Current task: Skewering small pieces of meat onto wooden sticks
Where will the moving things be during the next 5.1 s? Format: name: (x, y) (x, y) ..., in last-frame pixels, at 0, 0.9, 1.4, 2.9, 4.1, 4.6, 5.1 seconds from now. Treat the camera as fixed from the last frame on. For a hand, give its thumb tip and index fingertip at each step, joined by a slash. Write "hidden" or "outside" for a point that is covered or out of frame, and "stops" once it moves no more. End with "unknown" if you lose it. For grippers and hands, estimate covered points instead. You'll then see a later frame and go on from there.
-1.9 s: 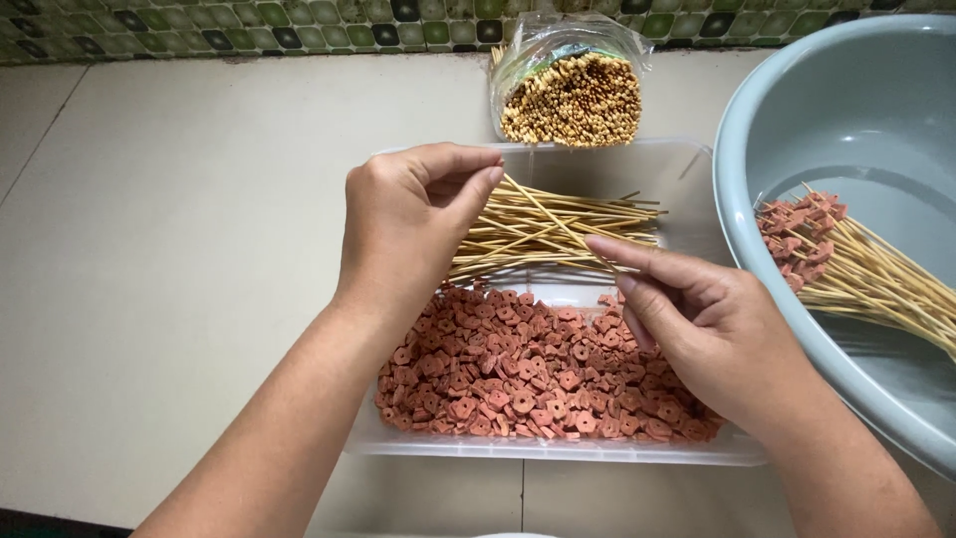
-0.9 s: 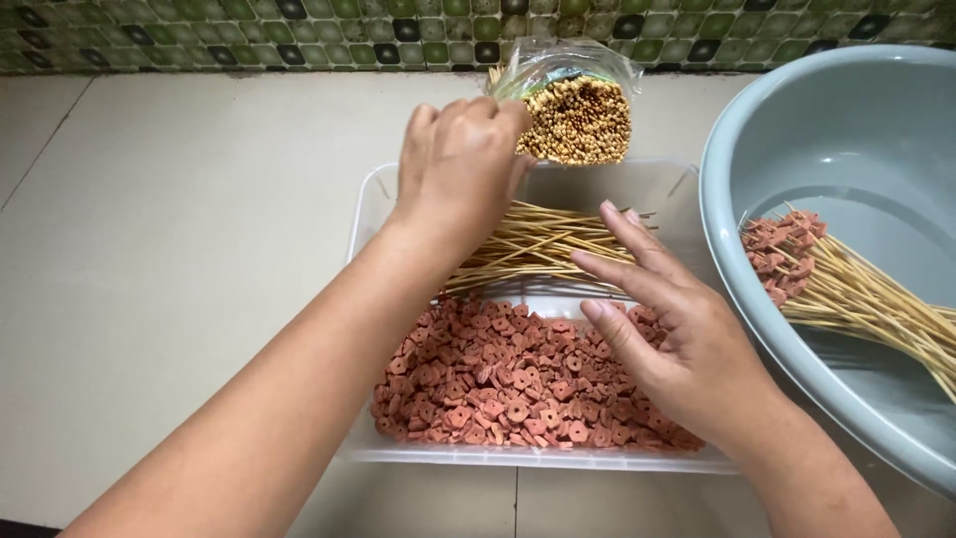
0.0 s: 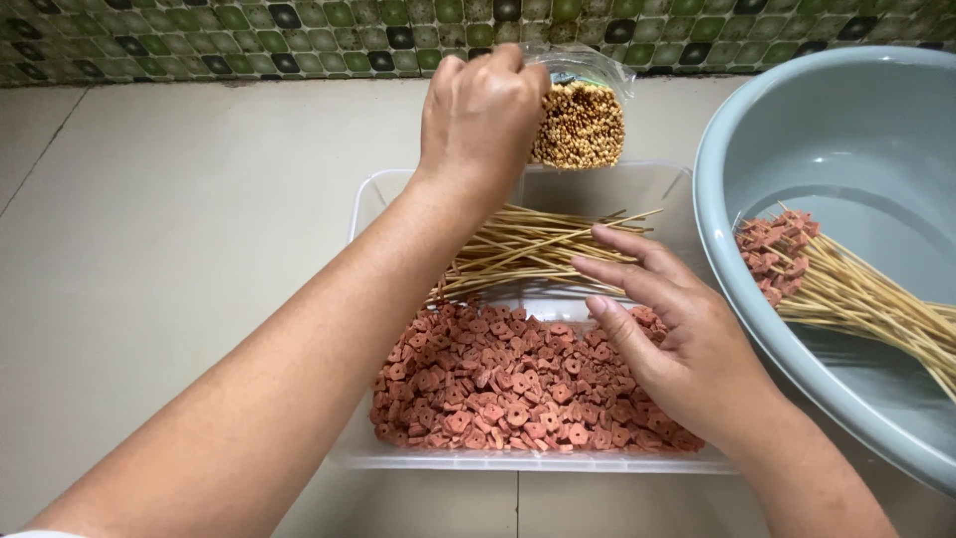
wooden skewer: hidden hidden (626, 188) (609, 194) (606, 194) (605, 197) (600, 184)
left hand: (517, 110)/(525, 101) (683, 153)/(685, 150) (698, 374)/(669, 401) (574, 398)/(588, 384) (507, 407)/(534, 419) (530, 426)/(543, 420) (553, 410)/(567, 419)
right hand: (595, 305)/(570, 263) (650, 272)/(610, 239) (650, 283)/(621, 225) (647, 280)/(611, 240) stops

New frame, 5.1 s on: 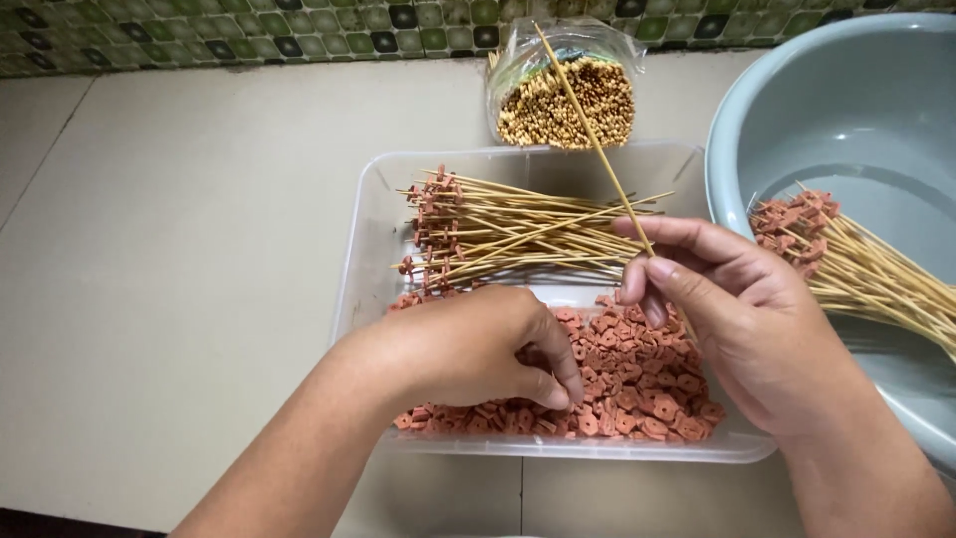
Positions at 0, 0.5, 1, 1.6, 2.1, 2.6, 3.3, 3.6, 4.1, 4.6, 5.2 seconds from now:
wooden skewer: (609, 169) (610, 181) (536, 239) (550, 239) (561, 242) (563, 241) (567, 236) (572, 234) (560, 224) hidden hidden
small pink meat slice: (574, 403) (581, 367) (487, 168) (470, 171) (482, 171) (490, 182) (502, 179) (503, 174) hidden hidden hidden
left hand: (560, 400)/(574, 409) (569, 366)/(589, 374) (483, 167)/(458, 155) (465, 176)/(439, 167) (486, 172)/(482, 170) (478, 193)/(491, 167) (486, 210)/(505, 168) (487, 201)/(479, 122) (544, 241)/(533, 233) (558, 165)/(516, 149) (552, 143)/(542, 133)
right hand: (654, 266)/(617, 225) (654, 268)/(621, 245) (612, 304)/(565, 248) (624, 302)/(574, 247) (626, 302)/(577, 248) (622, 302)/(576, 246) (622, 296)/(596, 253) (618, 294)/(594, 251) (610, 294)/(593, 244) (616, 297)/(595, 245) (617, 298)/(585, 265)

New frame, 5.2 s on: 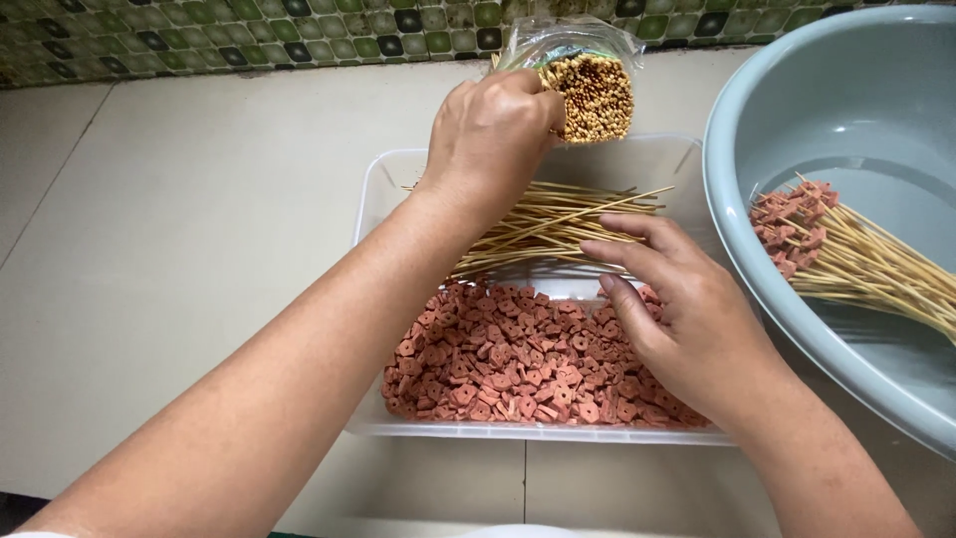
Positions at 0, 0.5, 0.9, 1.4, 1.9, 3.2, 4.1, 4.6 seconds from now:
wooden skewer: hidden hidden hidden hidden (631, 159) (606, 179) (632, 173) (575, 210)
left hand: (551, 135)/(541, 125) (549, 107)/(536, 129) (544, 105)/(565, 89) (700, 110)/(705, 111) (695, 338)/(674, 339) (584, 401)/(596, 395) (594, 354)/(624, 335) (528, 169)/(525, 141)
right hand: (613, 280)/(582, 249) (611, 284)/(577, 255) (611, 285)/(579, 257) (653, 246)/(620, 244) (645, 249)/(626, 208) (635, 253)/(618, 233) (653, 248)/(634, 220) (626, 266)/(602, 235)

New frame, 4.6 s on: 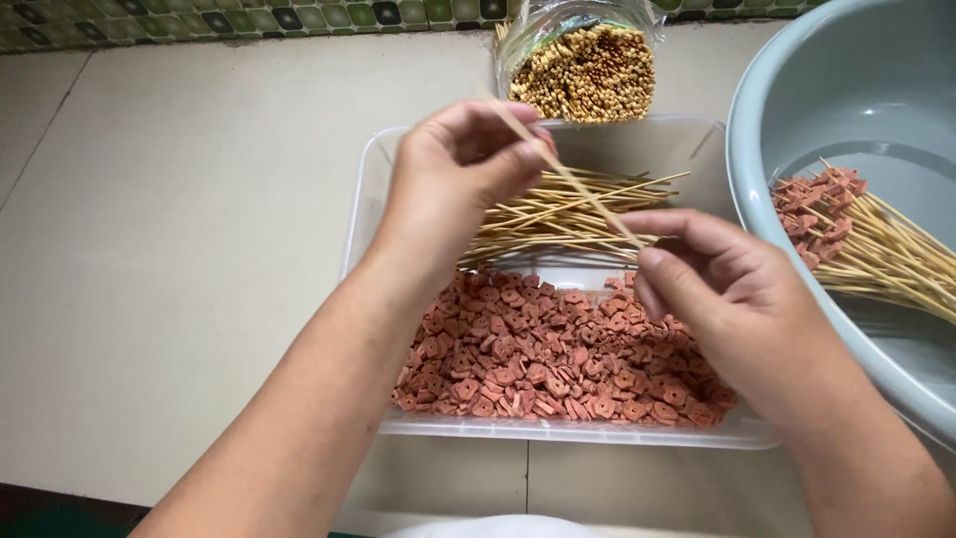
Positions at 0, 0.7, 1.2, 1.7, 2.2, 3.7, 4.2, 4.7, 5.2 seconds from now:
wooden skewer: (589, 197) (559, 199) (564, 197) (567, 206) (572, 221) hidden hidden hidden hidden
small pink meat slice: (542, 140) (481, 127) (488, 126) (492, 142) hidden hidden hidden hidden hidden
left hand: (541, 152)/(538, 121) (480, 122)/(464, 107) (462, 127)/(474, 101) (449, 151)/(473, 94) (589, 232)/(576, 196) (572, 110)/(564, 106) (561, 115)/(572, 117) (559, 87)/(561, 115) (630, 69)/(649, 64)
right hand: (642, 258)/(617, 224) (641, 279)/(594, 226) (642, 274)/(598, 223) (643, 277)/(596, 225) (622, 270)/(606, 262) (628, 272)/(604, 222) (632, 269)/(600, 243) (630, 270)/(599, 245) (636, 268)/(607, 236)

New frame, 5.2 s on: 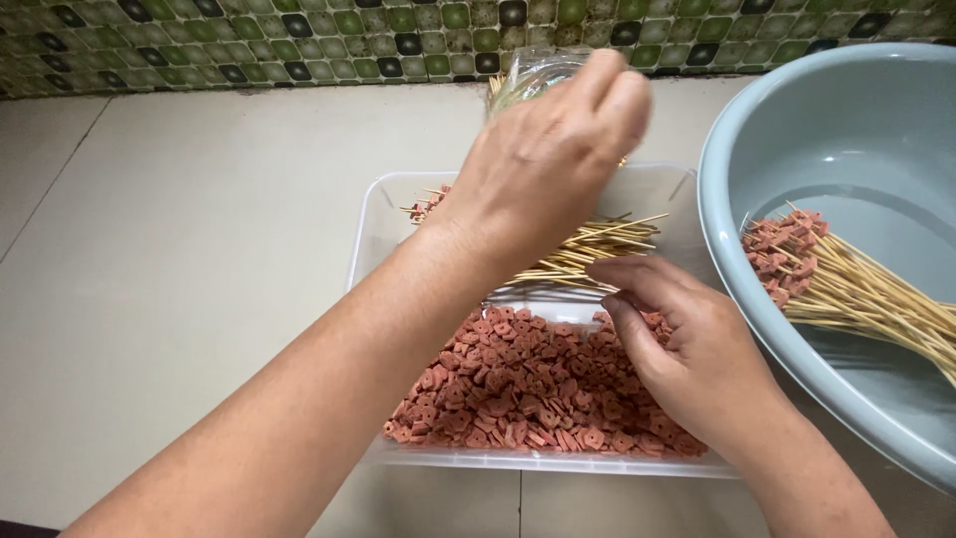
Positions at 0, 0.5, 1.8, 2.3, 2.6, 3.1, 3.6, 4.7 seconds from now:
wooden skewer: hidden hidden (588, 220) (554, 243) (550, 246) (542, 243) (542, 244) (536, 250)
left hand: (602, 127)/(618, 124) (796, 276)/(860, 281) (588, 445)/(603, 400) (586, 432)/(602, 421) (592, 424)/(620, 397) (548, 407)/(609, 360) (543, 428)/(520, 363) (521, 387)/(554, 365)
right hand: (615, 304)/(588, 273) (627, 309)/(607, 283) (626, 287)/(597, 265) (609, 300)/(587, 275) (608, 303)/(588, 283) stops

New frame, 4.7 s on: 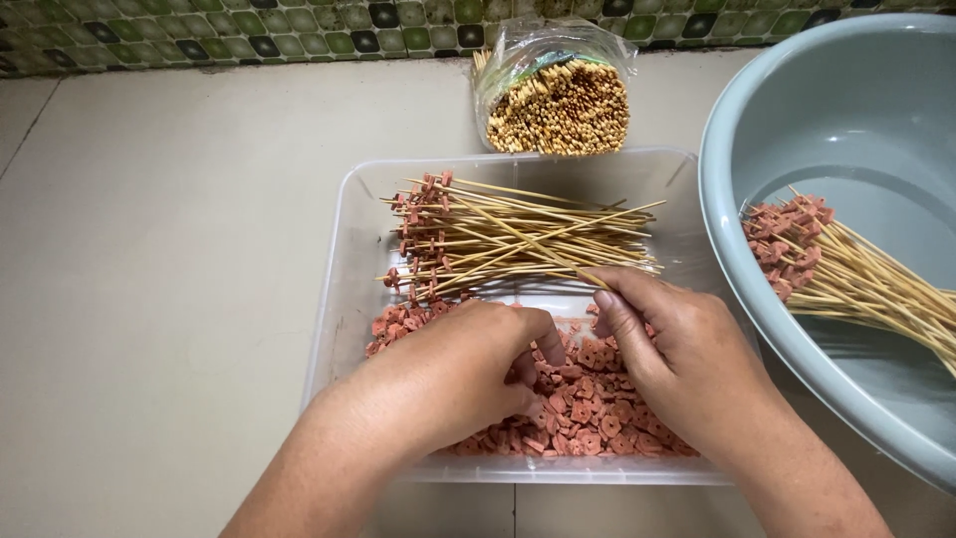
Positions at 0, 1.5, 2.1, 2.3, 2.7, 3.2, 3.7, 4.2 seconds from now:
wooden skewer: (530, 245) (527, 260) (533, 256) (536, 258) (540, 256) (527, 235) (530, 216) hidden
small pink meat slice: hidden (455, 214) (463, 209) (470, 212) (485, 217) hidden hidden hidden
left hand: (518, 395)/(552, 369) (452, 210)/(442, 193) (470, 217)/(462, 191) (469, 215)/(469, 194) (494, 231)/(491, 199) (489, 208)/(490, 206) (490, 207)/(480, 202) (538, 191)/(519, 170)
right hand: (603, 305)/(586, 276) (638, 336)/(561, 269) (615, 326)/(566, 265) (615, 324)/(566, 264) (613, 320)/(569, 262) (610, 301)/(591, 239) (603, 312)/(588, 246) (597, 321)/(577, 263)

